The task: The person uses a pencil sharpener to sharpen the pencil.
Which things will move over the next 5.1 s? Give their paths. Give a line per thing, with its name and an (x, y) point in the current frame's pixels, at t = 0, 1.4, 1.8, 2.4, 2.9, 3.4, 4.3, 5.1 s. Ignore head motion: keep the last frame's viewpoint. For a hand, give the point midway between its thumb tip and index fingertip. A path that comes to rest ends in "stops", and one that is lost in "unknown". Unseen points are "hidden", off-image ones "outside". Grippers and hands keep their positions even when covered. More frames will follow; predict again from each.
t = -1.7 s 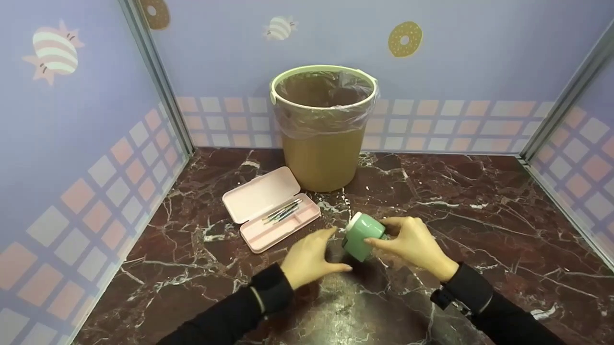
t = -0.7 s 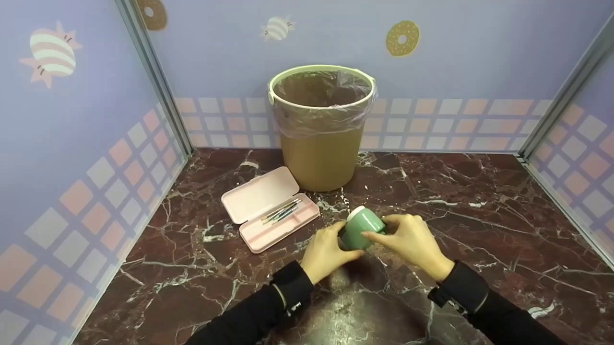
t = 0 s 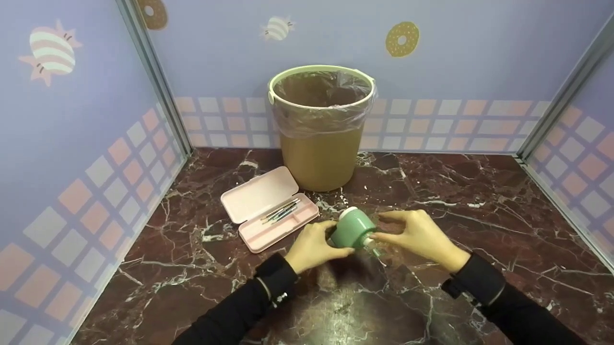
green hand-crank pencil sharpener: (353, 229) (369, 264) (368, 253) (359, 253) (361, 255) stops
left hand: (344, 235) (351, 258) (346, 237) (356, 248) (355, 255) stops
right hand: (372, 223) (370, 252) (374, 245) (365, 250) (363, 252) (364, 252) (367, 261) (369, 262)

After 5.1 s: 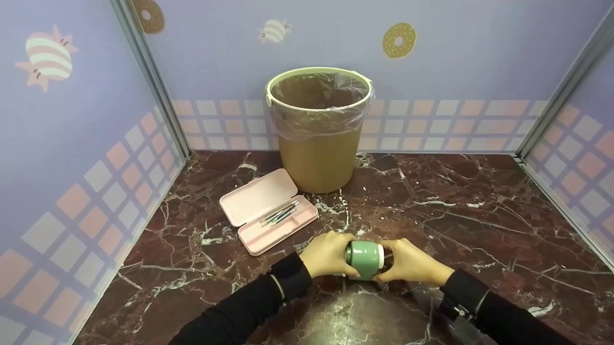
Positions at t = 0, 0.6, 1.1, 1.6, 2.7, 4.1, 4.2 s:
translucent shavings drawer: hidden hidden hidden hidden (398, 267) (372, 98) hidden
right hand: (369, 263) (369, 263) (370, 265) (371, 264) (400, 261) (372, 94) unknown

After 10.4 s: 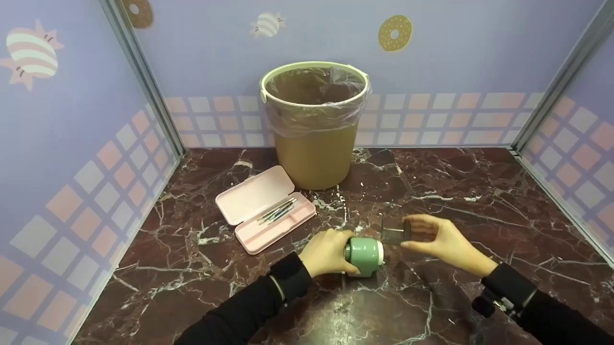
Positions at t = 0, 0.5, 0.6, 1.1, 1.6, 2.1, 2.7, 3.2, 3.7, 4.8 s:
translucent shavings drawer: (396, 230) (396, 261) (394, 264) (387, 267) (385, 266) (384, 268) hidden hidden hidden hidden
right hand: (400, 228) (397, 254) (396, 257) (388, 258) (384, 256) (382, 257) (370, 258) (366, 258) (364, 258) unknown

